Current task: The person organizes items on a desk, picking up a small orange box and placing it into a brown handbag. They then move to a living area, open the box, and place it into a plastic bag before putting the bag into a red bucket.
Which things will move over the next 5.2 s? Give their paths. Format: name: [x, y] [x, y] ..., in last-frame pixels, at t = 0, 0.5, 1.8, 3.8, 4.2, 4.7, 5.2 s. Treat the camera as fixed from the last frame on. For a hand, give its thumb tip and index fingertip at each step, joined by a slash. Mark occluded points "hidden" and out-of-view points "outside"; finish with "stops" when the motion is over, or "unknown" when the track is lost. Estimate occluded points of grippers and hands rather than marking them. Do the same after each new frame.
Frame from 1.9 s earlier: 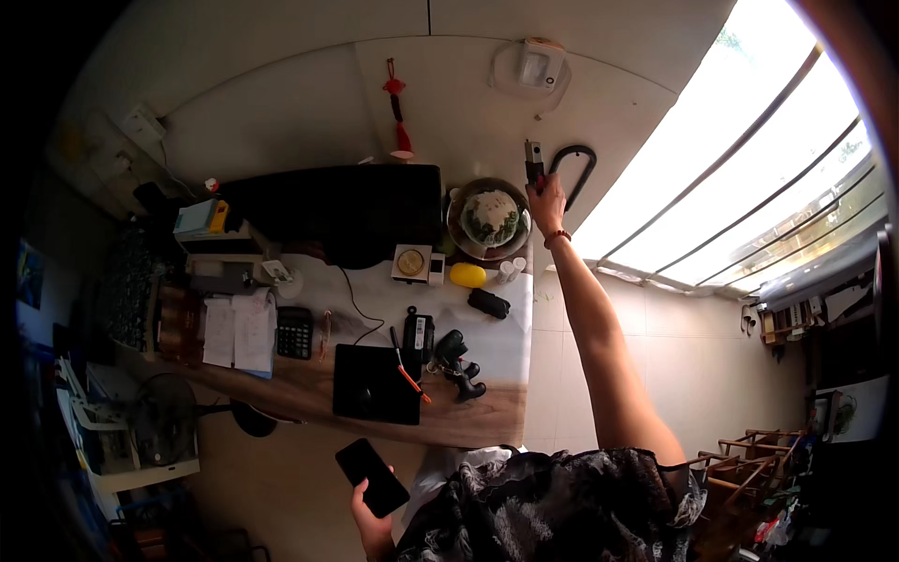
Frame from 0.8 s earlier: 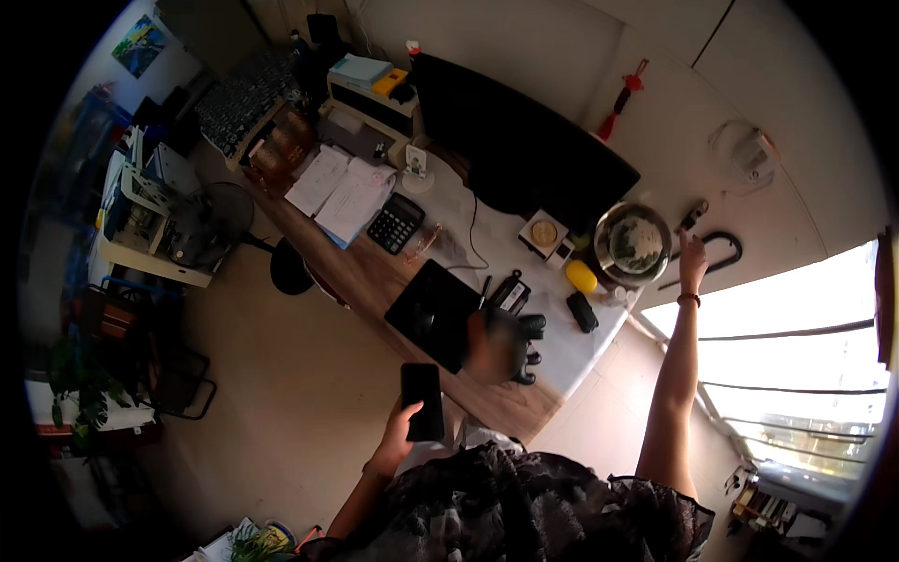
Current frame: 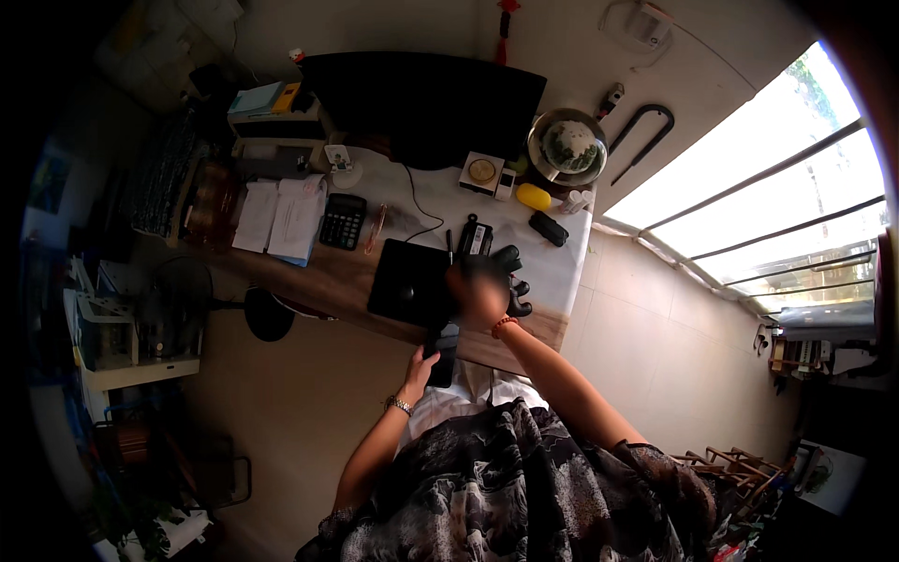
black smartphone: [441, 354] [455, 336] [475, 311] [468, 333] hidden hidden hidden
black power adapter with white label: [473, 242] [475, 241] [511, 224] [511, 224] [511, 224] hidden hidden
black game controller: [514, 281] [514, 281] [503, 278] [452, 232] [452, 232] hidden hidden
black and silver pen: [449, 249] [449, 249] [449, 249] [302, 427] [217, 393] [180, 160] [203, 153]
left hand: [439, 353]/[438, 346] [452, 342]/[451, 334] [479, 341]/[454, 301] [336, 420]/[329, 413] [274, 388]/[264, 378] [200, 355]/[198, 347] [182, 354]/[184, 349]
right hand: [459, 294]/[471, 285] [477, 240]/[493, 232] [500, 277]/[519, 250] [410, 251]/[407, 238] [248, 368]/[243, 364] [198, 142]/[199, 139] [221, 143]/[219, 140]

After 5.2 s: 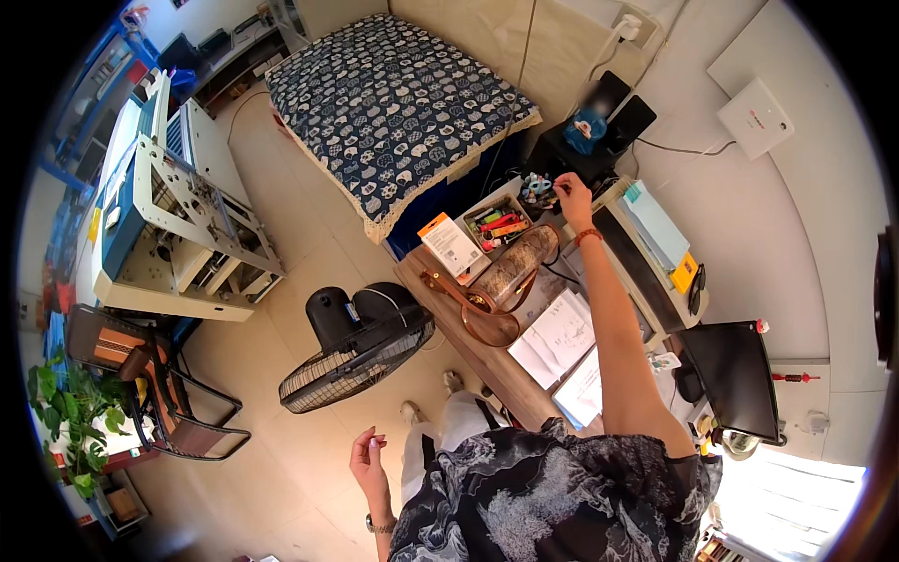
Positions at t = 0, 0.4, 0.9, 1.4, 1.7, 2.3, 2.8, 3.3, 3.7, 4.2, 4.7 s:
thick black marker: hidden hidden hidden [541, 187] [477, 277] [416, 400] [396, 401] [398, 400] [391, 401] [385, 407] [376, 408]
gray pen: hidden hidden hidden hidden hidden hidden hidden [545, 175] [544, 190] stops
left hand: [373, 441]/[374, 430] [385, 412]/[388, 402] [388, 413]/[391, 403] [376, 424]/[378, 413] [402, 423]/[398, 402] [423, 412]/[430, 403] [404, 406]/[411, 399] [406, 406]/[415, 400] [399, 406]/[408, 400] [393, 413]/[403, 407] [381, 410]/[391, 404]
right hand: [555, 187]/[557, 181] [553, 195]/[554, 189] [541, 191]/[547, 189] [547, 184]/[552, 181] [491, 263]/[491, 255] [484, 218]/[475, 209] [485, 218]/[475, 210] [566, 170]/[568, 159] [562, 186]/[567, 178] stops

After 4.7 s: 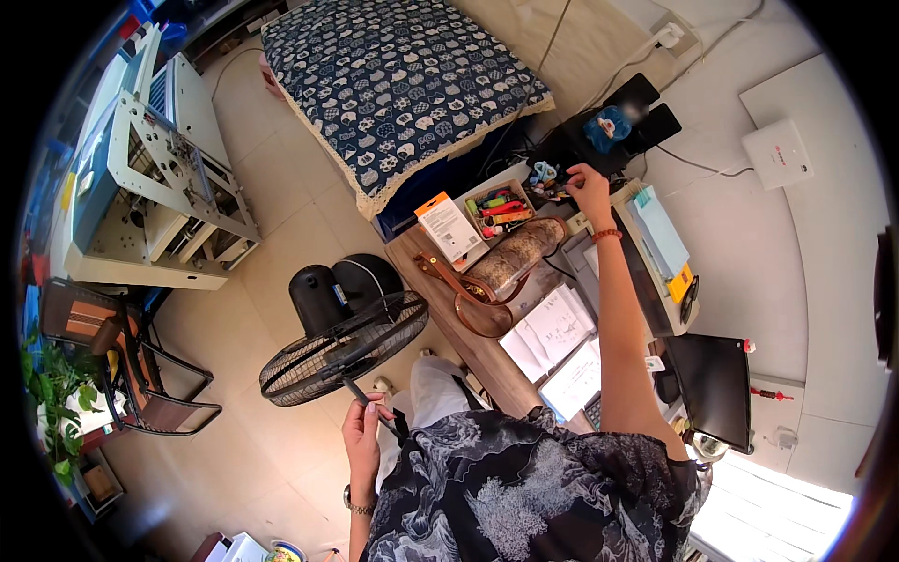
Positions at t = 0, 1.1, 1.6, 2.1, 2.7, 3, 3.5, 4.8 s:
thick black marker: [367, 402] [385, 405] [384, 405] [384, 411] [383, 406] [399, 390] [459, 253] [432, 224]
white and orange box: [449, 229] [449, 229] [449, 229] [438, 224] [475, 239] [506, 252] [579, 369] [572, 424]
computer mouse box: hidden hidden hidden hidden [456, 242] [456, 242] [456, 242] [445, 225]
left hand: [373, 405]/[382, 398] [390, 409]/[396, 399] [389, 408]/[397, 400] [394, 416]/[401, 407] [390, 411]/[399, 401] [407, 397]/[414, 382] [471, 256]/[472, 263] [444, 229]/[448, 237]
right hand: [570, 186]/[572, 173] [522, 265]/[500, 256] [507, 290]/[495, 262] [428, 242]/[445, 193] [437, 234]/[472, 242] [485, 237]/[498, 240] [582, 357]/[572, 345] [580, 417]/[574, 407]

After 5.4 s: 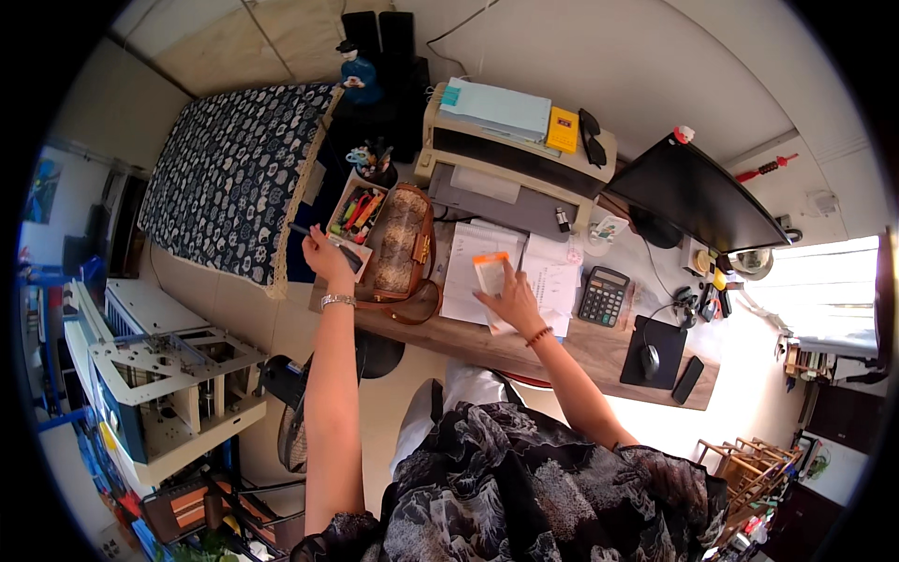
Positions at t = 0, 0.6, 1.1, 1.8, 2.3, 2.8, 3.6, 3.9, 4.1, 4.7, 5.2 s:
thick black marker: [306, 233] [288, 263] [322, 214] [359, 163] [396, 164] [385, 178] [391, 185] [394, 179] [406, 163] [384, 163] [377, 166]
left hand: [319, 223]/[327, 223] [289, 254]/[290, 247] [323, 204]/[329, 199] [363, 166]/[362, 162] [392, 176]/[389, 155] [384, 166]/[379, 160] [375, 191]/[373, 180] [384, 189]/[383, 179] [385, 182]/[367, 162] [374, 173]/[362, 141] [373, 176]/[367, 143]
right hand: [480, 297]/[508, 264] [443, 259]/[447, 262] [446, 267]/[448, 264] [453, 265]/[449, 264] [447, 263]/[449, 265] [451, 225]/[445, 224] [465, 222]/[459, 215] [400, 184]/[402, 155] [404, 168]/[409, 152] [385, 162]/[386, 155] [379, 169]/[382, 165]

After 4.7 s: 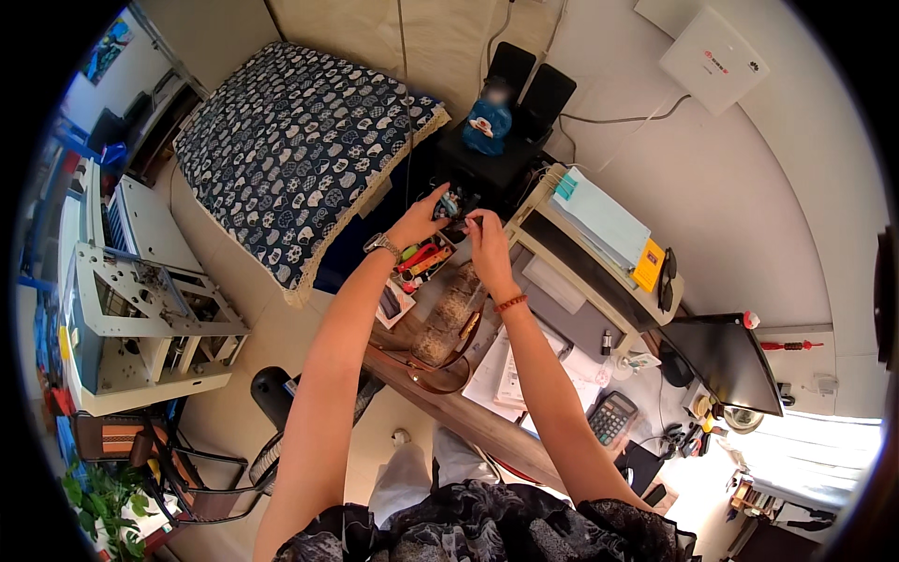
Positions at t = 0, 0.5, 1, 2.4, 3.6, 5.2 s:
sheaf of white receipts: [579, 388] [579, 388] [579, 388] [579, 388] [551, 381] [527, 492]
left hand: [446, 222]/[448, 181] [444, 223]/[450, 184] [392, 198]/[377, 179] [443, 446]/[447, 427] [451, 438]/[457, 434] [506, 474]/[515, 462]
right hand: [469, 222]/[473, 214] [456, 221]/[460, 219] [505, 312]/[509, 302] [451, 475]/[448, 464] [566, 379]/[588, 379] [536, 492]/[550, 472]

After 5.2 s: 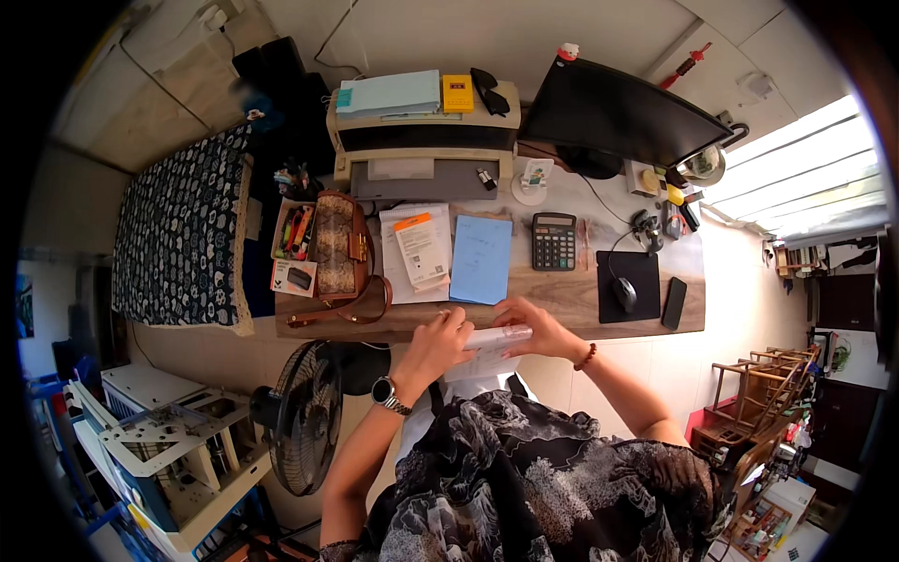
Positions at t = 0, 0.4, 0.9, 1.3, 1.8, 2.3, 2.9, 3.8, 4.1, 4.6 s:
white and orange box: [421, 251] [421, 251] [421, 251] [421, 251] [421, 251] [408, 241] [373, 311] [397, 331] [350, 343] [373, 370]
sheaf of white receipts: [486, 350] [481, 314] [479, 264] [481, 268] [477, 246] stops
orange pen: hidden hidden hidden hidden [419, 270] [419, 270] [436, 299] [446, 350] [467, 302] [467, 281]
left hand: [469, 348]/[463, 331] [450, 290]/[432, 278] [415, 315]/[381, 275] [404, 307]/[381, 265] [404, 299]/[384, 264] [399, 305]/[396, 298] [346, 323]/[370, 280] [357, 327]/[376, 292] [315, 352]/[327, 318] [351, 383]/[355, 356]
right hand: [505, 348]/[504, 320] [494, 277]/[492, 279] [496, 229]/[515, 224] [479, 291]/[509, 247] [475, 260]/[501, 219] [405, 255]/[426, 238] [428, 308]/[422, 286] [450, 354]/[455, 349] [502, 303]/[497, 307] [479, 255]/[468, 271]

